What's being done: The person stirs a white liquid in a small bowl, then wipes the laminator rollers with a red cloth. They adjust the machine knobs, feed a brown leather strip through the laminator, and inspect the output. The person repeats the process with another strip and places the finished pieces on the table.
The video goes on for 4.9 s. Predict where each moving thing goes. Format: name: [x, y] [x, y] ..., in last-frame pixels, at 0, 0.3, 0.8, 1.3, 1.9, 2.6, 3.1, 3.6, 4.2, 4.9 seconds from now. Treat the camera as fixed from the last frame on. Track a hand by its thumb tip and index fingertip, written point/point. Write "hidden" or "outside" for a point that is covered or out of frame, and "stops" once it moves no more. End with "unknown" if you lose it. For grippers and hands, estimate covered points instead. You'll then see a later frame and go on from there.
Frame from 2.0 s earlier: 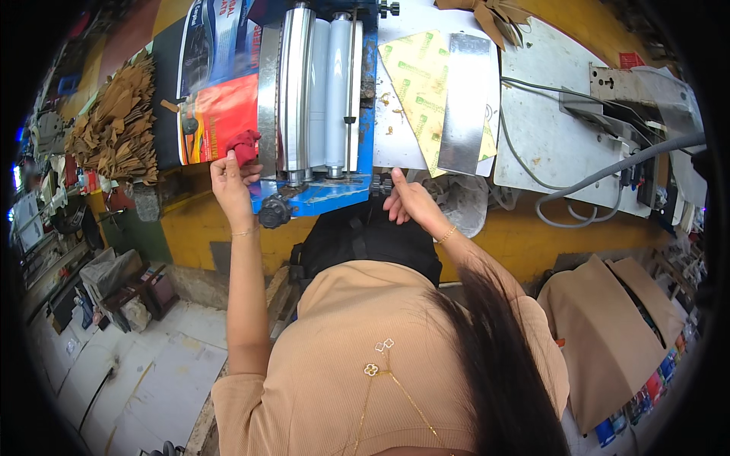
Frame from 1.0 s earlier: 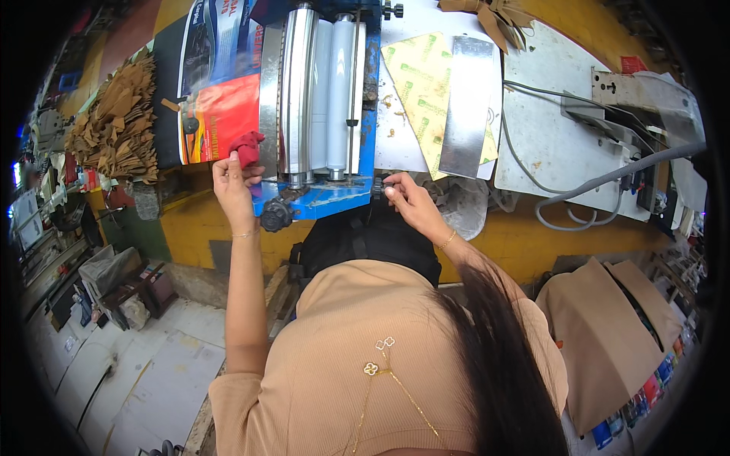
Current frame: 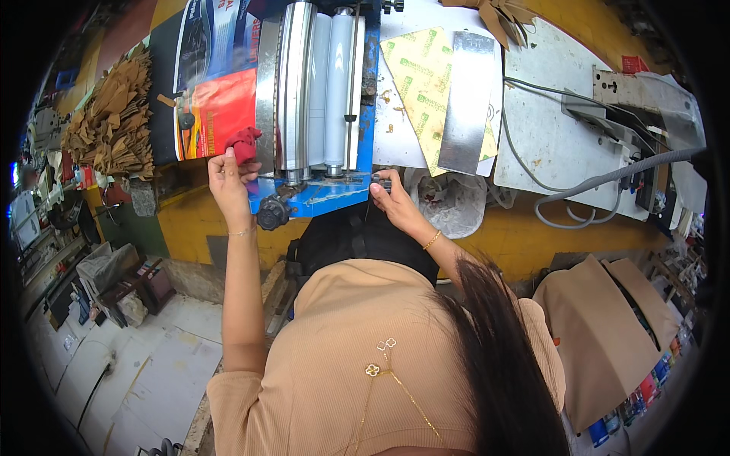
red cloth: [244, 145] [243, 145] [243, 144] [244, 144] [247, 151] [362, 72] [421, 84] [421, 22] outside outside
shiny metal plate: [469, 103] [469, 103] [469, 103] [469, 103] [469, 103] [456, 85] [456, 82] [504, 166] [401, 110] [397, 91]
left hand: [227, 149]/[234, 157] [228, 149]/[234, 157] [228, 148]/[234, 156] [229, 148]/[234, 155] [233, 151]/[236, 154] [348, 62]/[340, 60] [409, 68]/[405, 66] [413, 15]/[406, 1] [214, 108]/[194, 91] [219, 155]/[202, 139]
right hand: [372, 186]/[375, 181] [372, 186]/[375, 180] [377, 196]/[385, 170] [384, 193]/[385, 177] [380, 180]/[386, 181] [447, 107]/[472, 102] [449, 93]/[468, 93] [499, 177]/[510, 170] [412, 113]/[419, 96] [413, 91]/[421, 77]

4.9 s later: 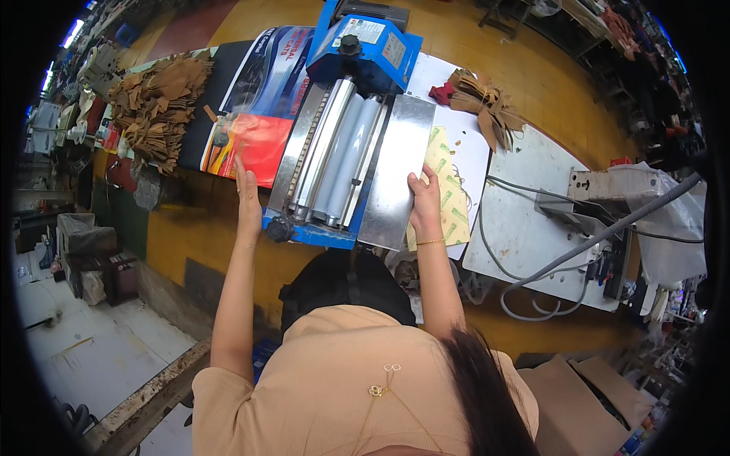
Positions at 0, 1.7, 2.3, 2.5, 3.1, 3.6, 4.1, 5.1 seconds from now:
shiny metal plate: [397, 171] [364, 140] stops
large fanned bundle of brown leather strips: [485, 103] [485, 103] [485, 103] [485, 103] [477, 102] [476, 103] [487, 118] [490, 128]
left hand: [249, 173]/[237, 157] [255, 183]/[251, 177] [254, 145]/[260, 156] [272, 155]/[277, 166] [206, 188]/[224, 194] [213, 149]/[216, 144] [473, 144]/[479, 90] [481, 177]/[495, 123]
right hand: [409, 175]/[418, 165] [424, 175]/[433, 173] [427, 175]/[429, 172] [439, 173]/[441, 170] [488, 105]/[496, 88] [486, 98]/[492, 92] [487, 120]/[490, 111] [493, 137]/[505, 127]

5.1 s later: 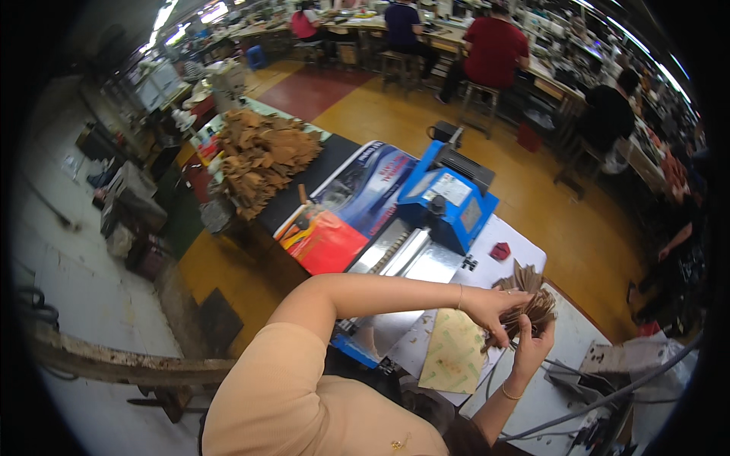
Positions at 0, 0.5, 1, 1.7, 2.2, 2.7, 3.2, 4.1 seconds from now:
small bundle of brown leather strips: [510, 319] [467, 321] [472, 355] [453, 379] [440, 344] [431, 293] [478, 370] [465, 357]
left hand: [500, 344]/[529, 300] [492, 323]/[501, 309] [470, 360]/[488, 340] [431, 382]/[444, 377] [458, 339]/[450, 343] [442, 293]/[444, 284] [453, 381]/[459, 363] [357, 266]/[362, 254]
right hand: [520, 315]/[535, 307] [495, 314]/[499, 308] [485, 360]/[489, 362] [530, 401]/[527, 399] [470, 372]/[473, 374] [469, 318]/[475, 307] [476, 357]/[476, 339] [460, 366]/[483, 354]

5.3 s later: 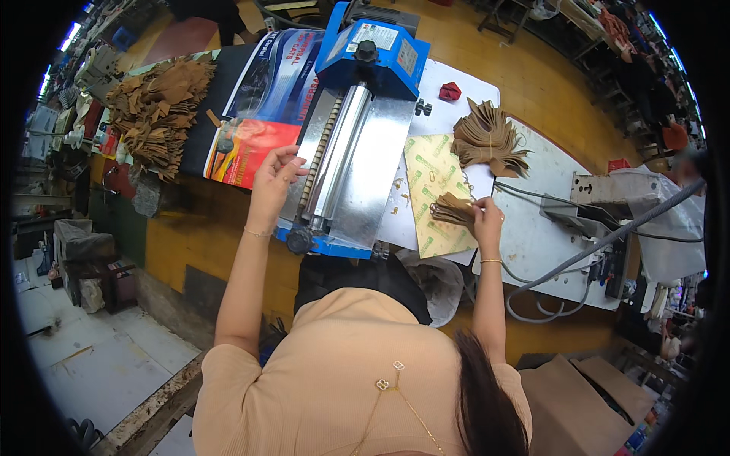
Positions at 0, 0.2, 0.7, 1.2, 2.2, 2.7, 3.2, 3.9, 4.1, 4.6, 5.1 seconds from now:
brown leather strip: hidden [500, 194] [388, 187] [367, 179] [316, 163] [272, 144] [241, 164] [261, 152] [265, 145] [255, 149] [263, 149]
left hand: [295, 159]/[296, 148] [291, 154]/[293, 146] [307, 159]/[313, 155] [318, 166]/[319, 165] [283, 154]/[282, 156] [246, 143]/[244, 141] [222, 196]/[218, 192] [208, 212]/[206, 208] [208, 209]/[204, 203] [235, 184]/[233, 174] [228, 191]/[225, 182]
right hand: [475, 207]/[478, 207] [499, 197]/[499, 193] [390, 181]/[391, 186] [367, 173]/[372, 179] [366, 174]/[371, 180] [371, 170]/[374, 176] [278, 142]/[265, 145] [285, 122]/[285, 109] [289, 116]/[287, 104] [273, 164]/[256, 141] [274, 150]/[273, 139]

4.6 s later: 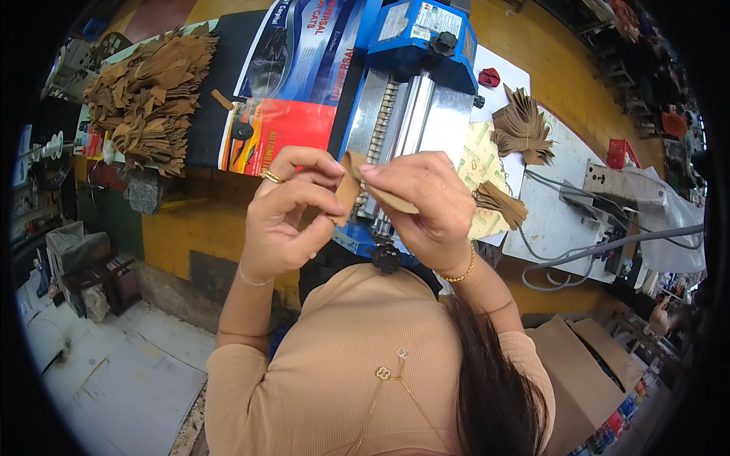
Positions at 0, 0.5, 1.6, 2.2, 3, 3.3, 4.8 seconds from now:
brown leather strip: [360, 177] [374, 178] [380, 172] [373, 174] [341, 164] [279, 196] hidden
left hand: [332, 219]/[337, 211] [322, 227]/[328, 224] [333, 218]/[338, 212] [331, 210]/[338, 207] [296, 206]/[290, 203] [280, 195]/[278, 185] [367, 230]/[379, 208]
right hand: [379, 192]/[372, 172] [390, 181]/[385, 165] [415, 176]/[403, 154] [409, 170]/[392, 156] [453, 153]/[442, 133] [445, 169]/[433, 155] [356, 233]/[377, 190]

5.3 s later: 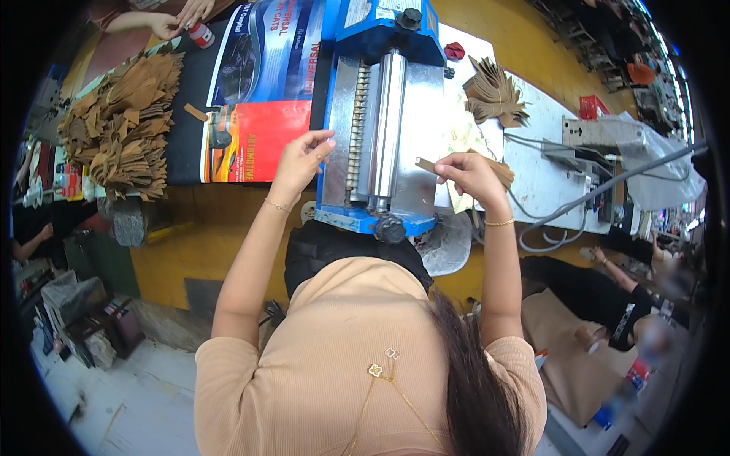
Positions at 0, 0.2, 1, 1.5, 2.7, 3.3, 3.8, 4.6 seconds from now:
brown leather strip: [431, 166] [418, 161] [374, 154] [342, 147] [349, 130] [349, 133] [321, 146] [318, 147]
left hand: [335, 141]/[334, 133] [335, 151]/[335, 147] [358, 144]/[356, 146] [300, 138]/[307, 140] [316, 226]/[319, 209] [292, 181]/[289, 161] [294, 160]/[272, 126] [306, 154]/[272, 100]
right hand: [436, 167]/[437, 170] [424, 158]/[426, 162] [412, 158]/[414, 161] [415, 151]/[415, 154] [370, 82]/[341, 87] [411, 90]/[406, 86] [392, 129]/[402, 117] [333, 154]/[348, 153]

